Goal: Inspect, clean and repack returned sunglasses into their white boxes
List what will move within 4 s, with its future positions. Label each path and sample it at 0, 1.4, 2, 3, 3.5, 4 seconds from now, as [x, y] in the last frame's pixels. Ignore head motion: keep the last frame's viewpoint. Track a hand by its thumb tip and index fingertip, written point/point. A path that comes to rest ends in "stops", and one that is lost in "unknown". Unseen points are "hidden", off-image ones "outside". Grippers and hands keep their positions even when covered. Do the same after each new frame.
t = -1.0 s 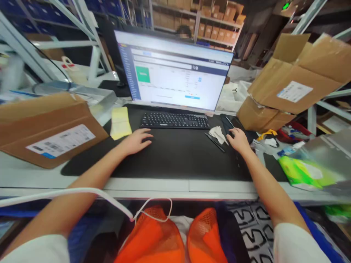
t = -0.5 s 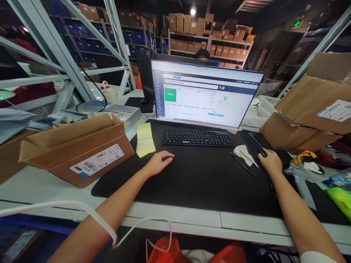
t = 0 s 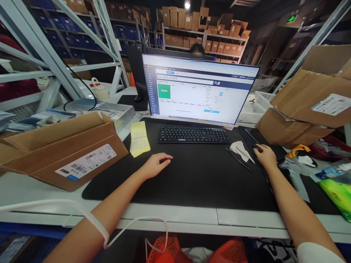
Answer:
open brown cardboard box with label: [69, 152] [69, 152] [69, 152] [69, 152] [89, 145] [110, 167]
black computer mouse: [259, 149] [258, 149] [257, 149] [256, 150] [261, 149] [256, 142]
left hand: [171, 160]/[173, 159] [170, 160]/[172, 159] [169, 159]/[171, 158] [170, 159]/[172, 159] [96, 145]/[78, 133] [101, 198]/[96, 190]
right hand: [255, 148]/[255, 146] [252, 149]/[256, 146] [252, 149]/[255, 144] [253, 148]/[253, 144] [256, 146]/[257, 140] [247, 149]/[243, 138]

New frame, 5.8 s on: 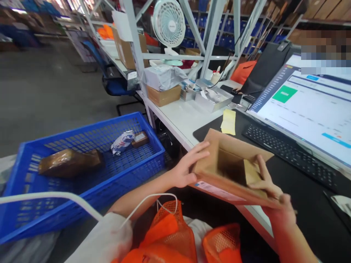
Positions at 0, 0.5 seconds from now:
open brown cardboard box with label: [236, 169] [238, 177]
left hand: [197, 183]/[208, 153] [203, 191]/[202, 157]
right hand: [273, 204]/[244, 178] [279, 209]/[275, 168]

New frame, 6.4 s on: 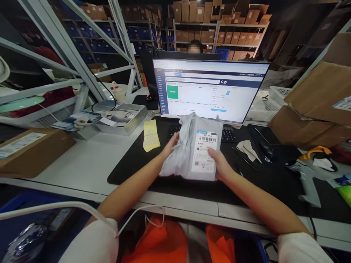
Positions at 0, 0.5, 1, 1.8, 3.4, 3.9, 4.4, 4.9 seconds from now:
grey plastic mailer bag: [195, 148] [196, 151] [189, 146] [198, 150] [181, 135] [182, 132] [185, 135] [189, 145]
black computer mouse: [267, 149] [267, 149] [261, 138] [267, 149] stops
grey barcode scanner: [307, 183] [307, 183] [307, 183] [307, 183] [306, 176] [314, 187] [251, 180] [301, 178]
right hand: [208, 149]/[203, 145] [203, 150]/[203, 144] [251, 134]/[257, 132] [263, 149]/[267, 144] [300, 183]/[311, 183] [303, 189]/[303, 185] [244, 187]/[252, 198] [300, 171]/[302, 175]

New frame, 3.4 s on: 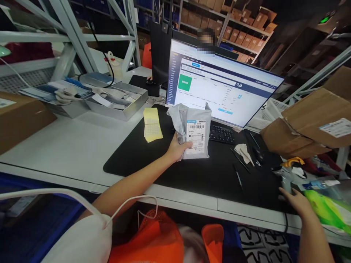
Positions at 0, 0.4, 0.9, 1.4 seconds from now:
grey plastic mailer bag: [192, 131] [192, 129] [195, 132] [200, 143]
grey barcode scanner: [287, 180] [303, 192] [266, 185] [285, 182]
left hand: [192, 143]/[185, 131] [192, 142]/[183, 128] [194, 147]/[183, 129] [193, 146]/[198, 145]
right hand: [280, 185]/[286, 186] [291, 192]/[289, 188] [252, 189]/[257, 198] [284, 176]/[283, 179]

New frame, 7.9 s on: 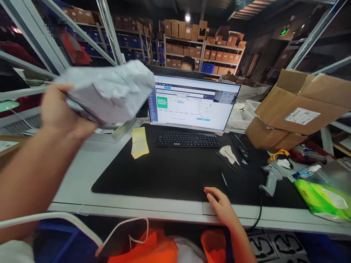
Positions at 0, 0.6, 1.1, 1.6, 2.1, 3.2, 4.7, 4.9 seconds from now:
grey plastic mailer bag: [107, 91] [180, 166] [178, 165] [176, 164] [180, 163] [184, 162] [186, 165] [184, 165]
thin black utility knife: [225, 162] [225, 162] [225, 162] [226, 163] [201, 173] [186, 171] [230, 165] [235, 169]
left hand: [94, 96]/[106, 92] [163, 162]/[169, 163] unknown
right hand: [208, 193]/[204, 189] [217, 177]/[219, 168] [224, 182]/[227, 183] [231, 170]/[233, 169] [218, 187]/[216, 177] [198, 182]/[199, 174] [227, 168]/[228, 162] [190, 173]/[187, 167]

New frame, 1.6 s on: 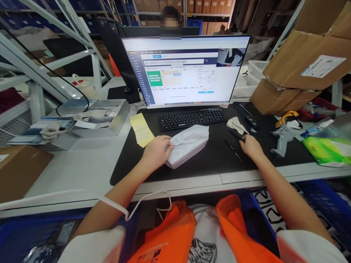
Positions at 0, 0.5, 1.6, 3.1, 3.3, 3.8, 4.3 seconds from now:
grey plastic mailer bag: [188, 145] [193, 143] [196, 141] [199, 144] [197, 144] [193, 144] [194, 147]
thin black utility knife: [236, 134] [219, 149] [203, 149] [243, 136] [250, 138] stops
left hand: [174, 146]/[172, 149] [183, 135]/[182, 140] [191, 146]/[183, 149] [195, 144]/[191, 141] [193, 140]/[190, 143] [185, 131]/[183, 134] [182, 136]/[186, 132]
right hand: [241, 140]/[242, 139] [237, 158]/[232, 150] [215, 158]/[213, 150] [238, 139]/[239, 133] [205, 151]/[200, 145] [198, 159]/[200, 163] [196, 165]/[201, 167]

